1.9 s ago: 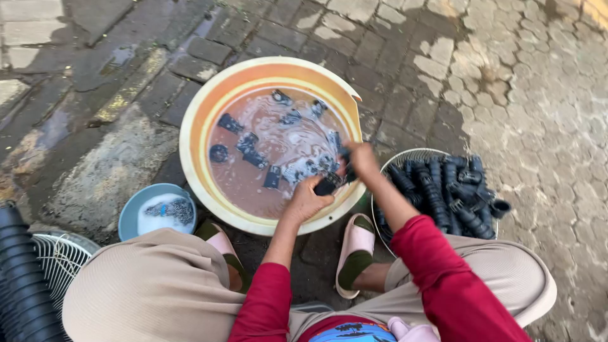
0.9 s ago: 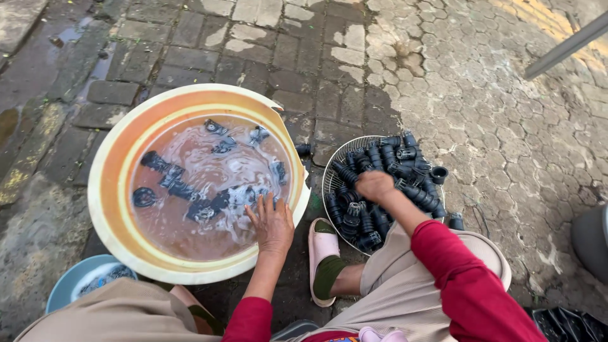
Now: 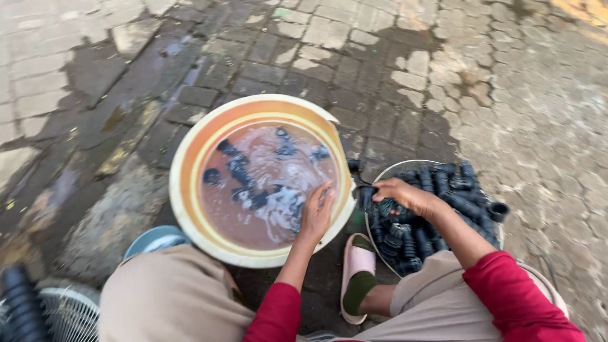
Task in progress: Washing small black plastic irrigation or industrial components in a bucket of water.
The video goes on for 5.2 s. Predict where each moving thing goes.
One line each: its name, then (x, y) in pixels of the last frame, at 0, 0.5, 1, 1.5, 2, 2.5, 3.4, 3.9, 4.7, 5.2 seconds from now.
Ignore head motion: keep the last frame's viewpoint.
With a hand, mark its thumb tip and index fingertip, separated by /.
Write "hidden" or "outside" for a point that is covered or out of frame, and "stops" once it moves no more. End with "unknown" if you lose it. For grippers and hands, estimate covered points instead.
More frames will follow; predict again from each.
dark green scouring pad: (388, 207) (287, 207) (308, 206) (294, 209) hidden hidden (302, 191) (302, 210) (356, 195) (357, 160)
short black plastic cup stack: (367, 197) (281, 206) (275, 200) (286, 210) (282, 203) (290, 221) (285, 209) hidden hidden hidden
black plastic net cup: (353, 165) (353, 165) (353, 165) (353, 165) (353, 165) (353, 165) (353, 165) (353, 165) (356, 180) (344, 144)
left hand: (332, 192)/(329, 183) (284, 195)/(288, 207) (277, 202)/(280, 194) (280, 203)/(288, 215) (273, 200)/(277, 210) (280, 207)/(293, 215) (278, 203)/(281, 210) (293, 211)/(291, 208) (356, 236)/(340, 224) (338, 217)/(310, 198)
right hand: (377, 194)/(372, 187) (287, 201)/(288, 192) (298, 190)/(295, 199) (289, 182)/(294, 197) (298, 193)/(300, 193) (285, 203)/(286, 201) (308, 170)/(296, 179) (293, 194)/(293, 204) (352, 179)/(353, 185) (359, 139)/(350, 145)

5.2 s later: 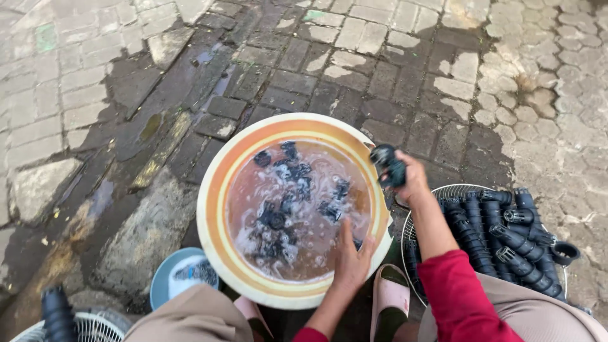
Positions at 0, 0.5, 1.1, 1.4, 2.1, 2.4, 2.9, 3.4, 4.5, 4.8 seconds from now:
dark green scouring pad: (396, 174) (356, 194) (301, 221) (329, 214) (320, 232) (316, 240) hidden hidden (335, 227) (313, 249)
black plastic net cup: (382, 157) (282, 230) (305, 233) (315, 234) (327, 245) (319, 248) (327, 246) (336, 253) (317, 243) (315, 253)
left hand: (374, 240)/(344, 217) (272, 220)/(279, 218) (306, 223)/(319, 229) (302, 220)/(320, 224) (317, 228)/(327, 238) (309, 226)/(322, 234) (315, 231)/(326, 233) (320, 232)/(327, 239) (308, 230)/(321, 234) (302, 233)/(314, 235)
right hand: (399, 151)/(389, 157) (312, 251)/(310, 234) (290, 229)/(295, 215) (323, 196)/(324, 193) (319, 227)/(315, 222) (314, 235)/(313, 226) (324, 224)/(319, 215) (327, 222)/(327, 219) (332, 206)/(321, 215) (307, 231)/(303, 227)

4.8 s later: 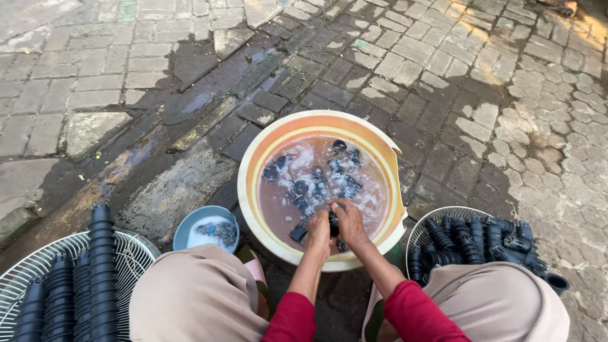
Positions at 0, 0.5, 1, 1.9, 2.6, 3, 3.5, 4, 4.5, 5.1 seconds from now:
dark green scouring pad: (333, 220) (339, 219) (342, 218) (351, 212) (355, 213) (362, 208) (371, 199) (377, 196) (379, 198) (365, 197)
black plastic net cup: (333, 227) (340, 228) (341, 229) (343, 227) (338, 219) (340, 218) (354, 212) (358, 212) (359, 214) (350, 213)
left hand: (324, 208)/(333, 213) (330, 211)/(338, 219) (331, 211)/(337, 214) (339, 213)/(346, 222) (333, 209)/(346, 219) (334, 203)/(345, 210) (348, 207)/(348, 210) (353, 209)/(346, 210) (353, 210)/(350, 210) (347, 205)/(340, 209)
right hand: (332, 203)/(328, 201) (340, 202)/(337, 199) (342, 204)/(344, 199) (351, 196)/(351, 200) (359, 199)/(348, 202) (367, 187)/(355, 193) (364, 195)/(362, 195) (372, 196)/(369, 194) (374, 198)/(372, 194) (358, 195)/(353, 201)

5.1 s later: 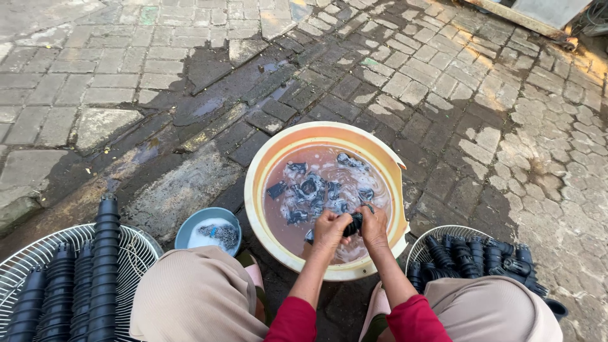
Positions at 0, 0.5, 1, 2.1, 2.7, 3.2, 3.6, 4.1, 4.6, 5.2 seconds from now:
dark green scouring pad: (367, 209) (369, 206) (372, 202) (363, 213) (360, 215) (360, 219) (363, 218) hidden hidden hidden
black plastic net cup: (351, 224) (345, 212) (344, 215) (343, 220) (349, 234) (353, 227) (356, 232) (342, 218) (327, 213) (336, 233)
black plastic net cup: (360, 219) (391, 205) hidden hidden hidden hidden hidden hidden hidden hidden
black plastic net cup: hidden hidden hidden hidden hidden hidden (363, 229) (391, 218) hidden hidden
left hand: (350, 216)/(342, 219) (337, 207)/(336, 213) (336, 210)/(344, 214) (351, 226)/(343, 219) (352, 226)/(353, 232) (352, 219)/(351, 225) (362, 225)/(352, 233) (335, 213)/(331, 219) (322, 216)/(322, 213) (346, 234)/(339, 229)
right hand: (360, 207)/(355, 212) (405, 193)/(396, 196) (376, 187)/(369, 185) (371, 192)/(355, 198) (355, 207)/(355, 216) (362, 205)/(357, 212) (363, 204)/(366, 214) (400, 196)/(401, 207) (330, 247)/(335, 235) (336, 218)/(339, 221)

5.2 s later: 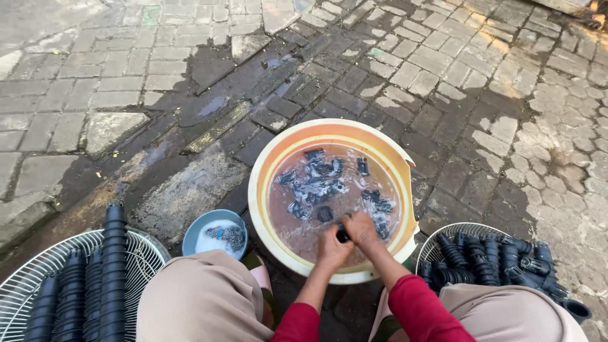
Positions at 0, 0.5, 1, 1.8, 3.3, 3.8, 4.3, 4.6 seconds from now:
dark green scouring pad: hidden hidden hidden hidden hidden (326, 216) (340, 212) (361, 212)
black plastic net cup: (343, 234) (355, 230) (356, 221) hidden hidden hidden hidden hidden
long ribbed black cup stack: (450, 252) (450, 252) (450, 252) (451, 246) (302, 221) (334, 241) (336, 224) (350, 223)
left hand: (354, 236)/(346, 230) (357, 241)/(351, 223) (362, 229)/(353, 226) (399, 250)/(385, 243) (291, 209)/(300, 213) (325, 219)/(332, 224) (342, 220)/(332, 223) (353, 236)/(338, 219)
right hand: (343, 217)/(347, 220) (355, 214)/(354, 227) (366, 209)/(362, 220) (462, 240)/(463, 238) (331, 238)/(331, 239) (328, 207)/(326, 206) (335, 214)/(334, 209) (363, 195)/(366, 199)

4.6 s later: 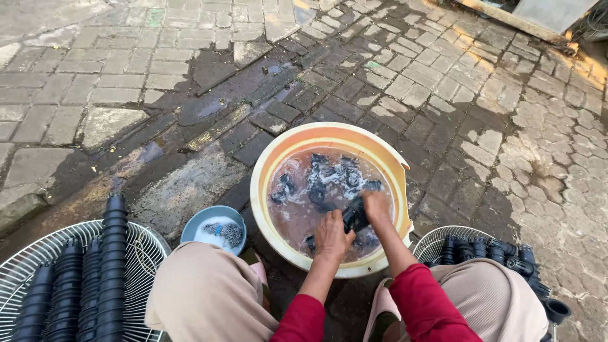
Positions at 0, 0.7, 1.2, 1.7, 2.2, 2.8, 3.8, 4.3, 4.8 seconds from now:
dark green scouring pad: (359, 211) (357, 207) (364, 209) (376, 201) (368, 204) (360, 207) (362, 209) (363, 214) (364, 204)
long ribbed black cup stack: (351, 219) (347, 225) (351, 228) (347, 218) (357, 236) (361, 222) (359, 221) (357, 220) (350, 225)
left hand: (353, 232)/(338, 215) (352, 212)/(344, 215) (346, 207)/(359, 221) (338, 205)/(352, 214) (355, 220)/(358, 231) (363, 234)/(351, 220) (365, 230)/(351, 220) (364, 227)/(351, 217) (348, 207)/(354, 215)
right hand: (362, 195)/(364, 198) (360, 188)/(350, 192) (373, 186)/(356, 191) (393, 180)/(379, 177) (355, 202)/(357, 202) (361, 201)/(360, 201) (360, 195)/(357, 200) (360, 196)/(355, 199) (366, 189)/(370, 185)

